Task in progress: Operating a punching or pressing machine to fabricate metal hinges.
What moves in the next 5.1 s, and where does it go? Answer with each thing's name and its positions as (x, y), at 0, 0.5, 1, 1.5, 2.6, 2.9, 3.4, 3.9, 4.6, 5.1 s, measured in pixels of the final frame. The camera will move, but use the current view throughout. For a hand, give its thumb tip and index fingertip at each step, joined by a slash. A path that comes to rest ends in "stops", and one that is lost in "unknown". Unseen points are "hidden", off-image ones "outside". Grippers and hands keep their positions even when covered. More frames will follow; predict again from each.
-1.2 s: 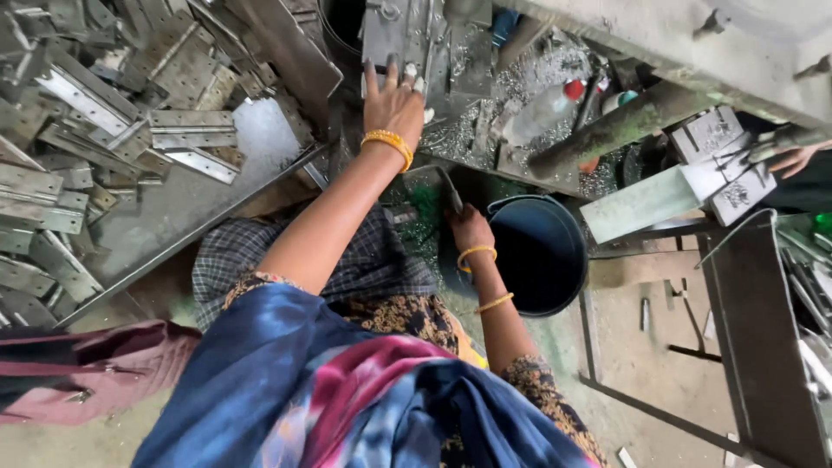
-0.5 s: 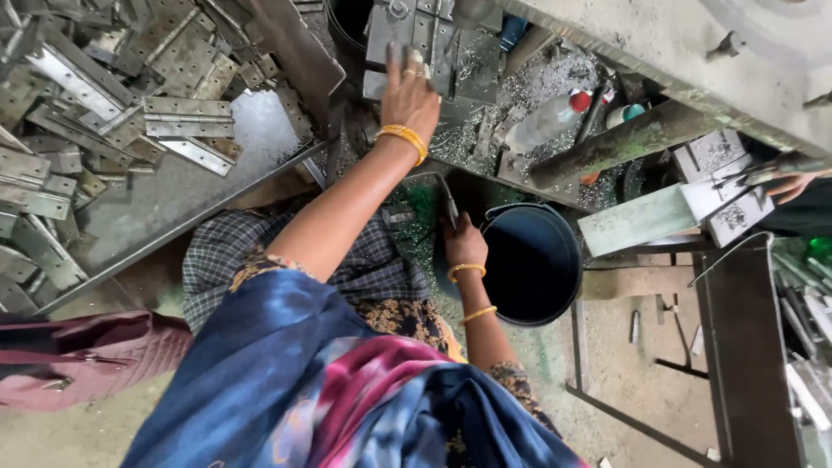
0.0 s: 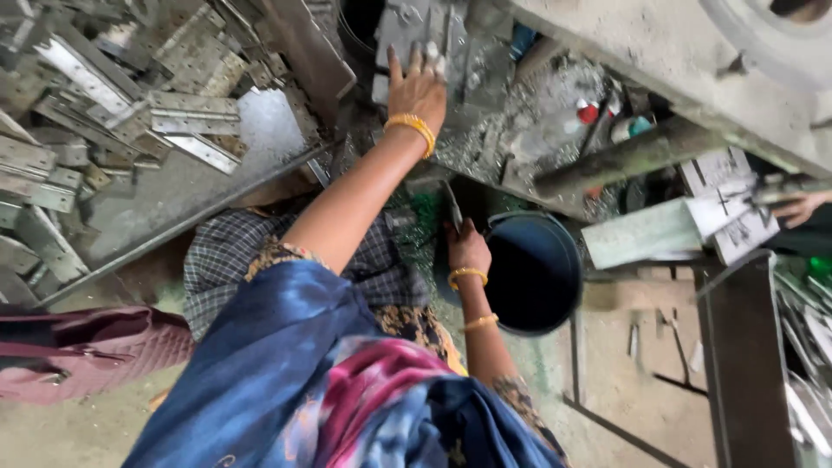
bent metal lever handle: (454, 207) (454, 216) (462, 187) (453, 173) (454, 208) (451, 206) (453, 208) (450, 190) (438, 172) (441, 174)
steel hinge: (435, 32) (439, 29) (427, 99) (441, 91) (434, 64) (435, 44) (435, 30) hidden hidden hidden
steel hinge: (195, 113) (195, 113) (195, 113) (195, 113) (195, 113) (195, 113) (195, 113) (195, 113) (221, 160) (207, 165)
steel hinge: (204, 151) (204, 151) (204, 151) (204, 151) (204, 151) (204, 151) (204, 151) (204, 151) (225, 176) (199, 187)
left hand: (436, 85)/(435, 79) (435, 64)/(434, 47) (433, 137)/(441, 126) (437, 117)/(428, 102) (432, 108)/(426, 108) (433, 95)/(428, 95) (435, 85)/(427, 75) (311, 119)/(307, 91) (215, 171)/(213, 159) (211, 166)/(207, 161)
right hand: (449, 223)/(463, 228) (447, 229)/(461, 232) (477, 177)/(487, 177) (468, 184)/(480, 180) (450, 225)/(464, 228) (447, 217)/(464, 224) (448, 224)/(465, 230) (460, 211)/(484, 201) (456, 184)/(471, 191) (458, 186)/(472, 190)

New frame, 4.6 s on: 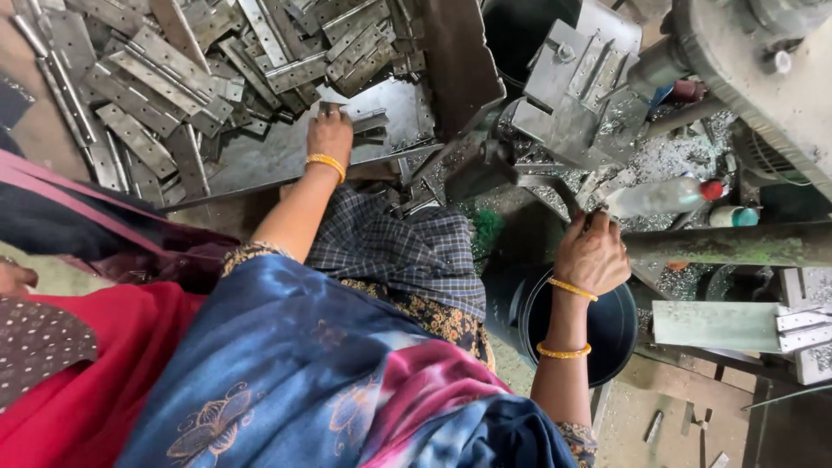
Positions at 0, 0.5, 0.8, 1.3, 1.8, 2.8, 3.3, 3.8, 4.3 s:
bent metal lever handle: (566, 195) (568, 198) (572, 198) (584, 211) (549, 231) (543, 228) (548, 221) (553, 215) (550, 212)
steel hinge: (356, 121) (355, 122) (365, 124) (595, 126) (600, 96) (597, 68) (599, 66) (601, 64) (589, 76)
steel hinge: (360, 137) (357, 140) (378, 122) stops
left hand: (342, 128)/(343, 117) (349, 124)/(347, 117) (357, 114)/(352, 109) (575, 178)/(583, 162) (572, 140)/(569, 137) (564, 131)/(554, 132) (636, 166)/(661, 138) (573, 104)/(568, 96) (556, 125)/(559, 103)
right hand: (580, 213)/(593, 224) (581, 215)/(594, 224) (585, 213)/(599, 224) (586, 227)/(606, 229) (539, 256)/(554, 263) (535, 253)/(547, 256) (552, 239)/(560, 245) (553, 240)/(564, 245) (545, 239)/(561, 244)

